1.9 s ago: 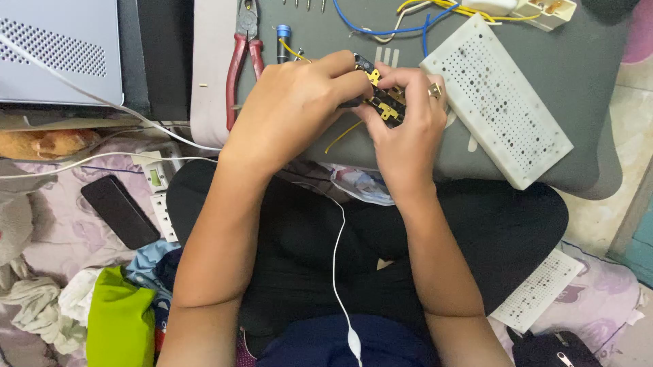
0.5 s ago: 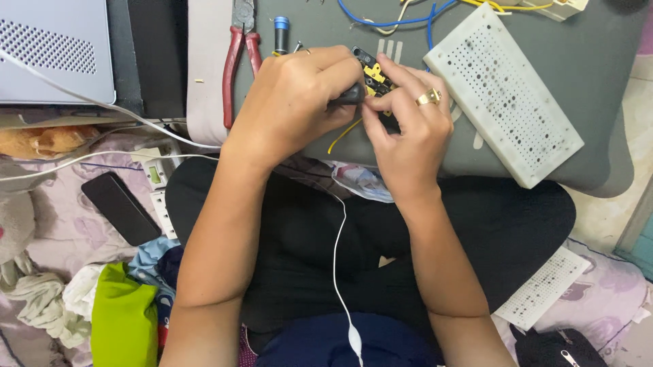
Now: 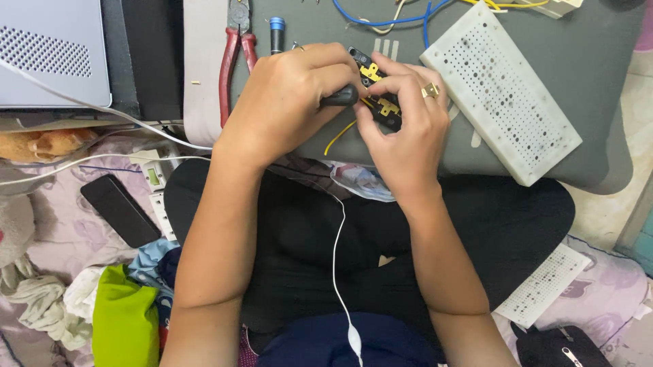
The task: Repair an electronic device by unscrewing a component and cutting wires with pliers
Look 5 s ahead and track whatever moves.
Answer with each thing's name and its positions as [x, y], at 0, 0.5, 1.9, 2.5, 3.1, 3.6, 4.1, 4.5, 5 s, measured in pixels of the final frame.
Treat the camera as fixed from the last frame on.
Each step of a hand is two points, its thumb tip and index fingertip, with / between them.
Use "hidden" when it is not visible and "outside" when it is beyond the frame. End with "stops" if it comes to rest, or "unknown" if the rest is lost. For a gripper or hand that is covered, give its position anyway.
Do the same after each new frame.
black-handled screwdriver: [340, 97] [334, 97] [340, 65] [345, 66] [343, 68] [336, 64] [332, 50] [307, 46] [311, 30]
left hand: [351, 96]/[355, 90] [342, 104]/[354, 92] [349, 88]/[336, 71] [348, 87]/[339, 67] [346, 90]/[337, 72] [354, 92]/[328, 72] [359, 53]/[353, 31] [324, 43]/[337, 42] [330, 29]/[337, 32]
right hand: [363, 98]/[373, 96] [358, 91]/[364, 96] [355, 101]/[366, 84] [361, 97]/[369, 95] [360, 98]/[369, 93] [355, 93]/[370, 108] stops

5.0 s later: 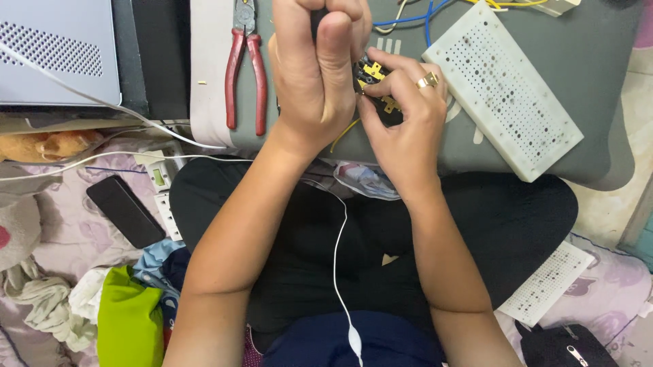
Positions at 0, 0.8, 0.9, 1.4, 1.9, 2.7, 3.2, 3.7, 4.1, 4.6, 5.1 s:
black socket module with brass terminals and yellow wires: [377, 87] [380, 88] [383, 89] [389, 101] [385, 97] [386, 97] [380, 89] [393, 117] [390, 108] [389, 100] [385, 95]
black-handled screwdriver: [318, 24] [338, 45] [348, 46] [349, 60] [351, 74] hidden hidden hidden hidden hidden hidden
left hand: [337, 22]/[343, 27] [358, 30]/[360, 18] [367, 30]/[370, 16] [391, 41]/[375, 32] [381, 51]/[365, 41] [376, 71]/[363, 53] [373, 78]/[360, 62] [410, 92]/[407, 56] [397, 90]/[395, 72] [397, 90]/[411, 69] [378, 82]/[384, 57]
right hand: [363, 93]/[372, 100] [369, 94]/[375, 104] [372, 92]/[380, 105] [371, 90]/[379, 92] [366, 93]/[372, 94] [370, 92]/[372, 93] [366, 91]/[369, 90] [377, 91]/[386, 95] [373, 91]/[373, 84] [363, 86]/[376, 101] [357, 84]/[367, 95]

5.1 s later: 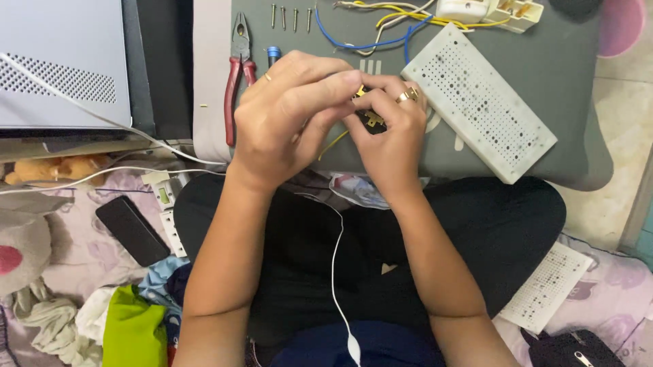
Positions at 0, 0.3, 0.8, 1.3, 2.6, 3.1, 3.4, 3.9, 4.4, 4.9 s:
left hand: [350, 98]/[351, 77] [344, 93]/[335, 75] [357, 107]/[366, 86] [340, 99]/[355, 78] [343, 103]/[353, 87] [349, 106]/[368, 96] [364, 111]/[374, 96] [361, 104]/[371, 84] [353, 100]/[374, 94] [332, 84]/[338, 99]
right hand: [341, 102]/[351, 111] [340, 101]/[347, 105] [353, 103]/[357, 94] [339, 101]/[356, 107] [340, 102]/[358, 108] [343, 101]/[354, 89] [355, 107]/[355, 95] [350, 102]/[360, 106] [342, 104]/[353, 95] [344, 108]/[355, 110]

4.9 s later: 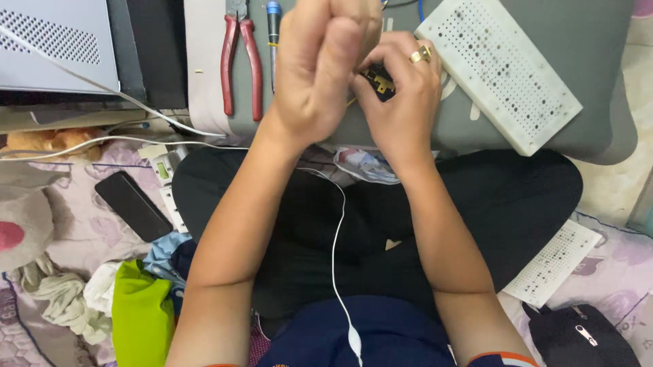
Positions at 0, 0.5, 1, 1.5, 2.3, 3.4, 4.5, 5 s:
black socket module with brass terminals and yellow wires: [379, 79] [381, 83] [380, 83] [377, 82] [378, 82] [379, 83] [377, 81] [382, 91]
left hand: [346, 26]/[350, 52] [395, 27]/[394, 75] [371, 8]/[364, 62] outside/[360, 47] outside/[360, 66] outside/[384, 44] outside/[370, 36] [426, 0]/[403, 64]
right hand: [353, 71]/[364, 74] [370, 66]/[380, 59] [352, 73]/[372, 69] [347, 72]/[371, 71] [357, 81]/[368, 67] [357, 74]/[368, 74] [353, 72]/[370, 73] [363, 77]/[380, 36]

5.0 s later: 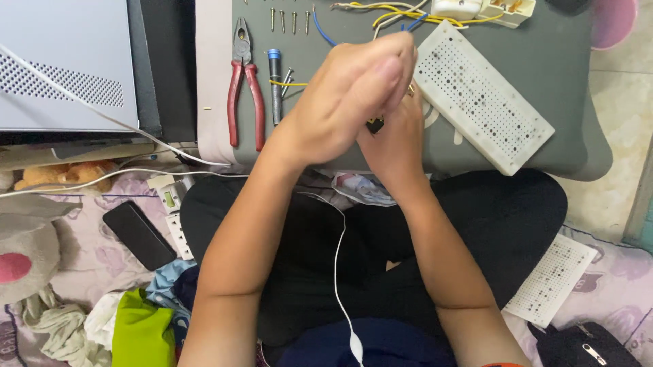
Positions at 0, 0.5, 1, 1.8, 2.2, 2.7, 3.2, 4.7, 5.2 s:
black socket module with brass terminals and yellow wires: [374, 122] [371, 99] [459, 75] [526, 80] [513, 90] [512, 93] [495, 105] [471, 114] [482, 110]
black-handled screwdriver: hidden [343, 132] [370, 29] [410, 101] [406, 108] [403, 110] [397, 121] [386, 134] [392, 134]
left hand: [398, 59]/[386, 103] [369, 155]/[321, 141] [335, 64]/[332, 40] [393, 114]/[400, 95] [387, 107]/[399, 107] [382, 110]/[395, 112] [371, 112]/[388, 124] [387, 143]/[396, 132] [377, 134]/[392, 126]
right hand: [357, 110]/[370, 75] [358, 108]/[381, 52] [457, 79]/[453, 28] [476, 74]/[527, 31] [471, 86]/[509, 40] [473, 87]/[509, 44] [454, 97]/[475, 62] [439, 109]/[437, 76] [449, 105]/[451, 70]

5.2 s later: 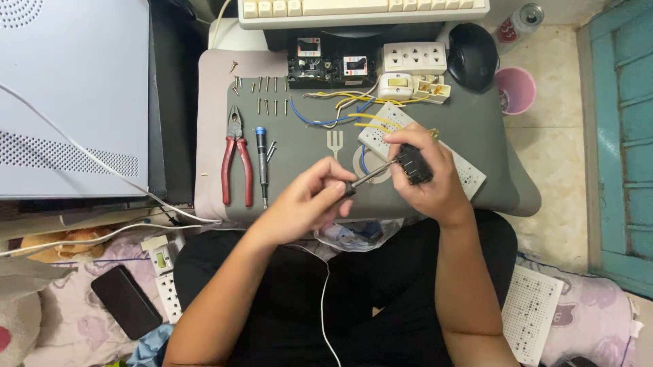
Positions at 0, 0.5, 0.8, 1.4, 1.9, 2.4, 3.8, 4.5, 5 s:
left hand: [341, 186]/[353, 179] [344, 185]/[354, 186] [358, 192]/[361, 184] [353, 187]/[358, 182] [343, 188]/[354, 191] [364, 194]/[361, 191] [353, 200]/[375, 188] [344, 194]/[348, 189] [356, 196]/[351, 181]
right hand: [390, 162]/[386, 138] [385, 169]/[379, 146] [389, 160]/[385, 134] [385, 160]/[380, 137] [385, 170]/[379, 150] [390, 162]/[385, 140] [386, 172]/[380, 150] [380, 169]/[377, 153] [386, 158]/[383, 142]

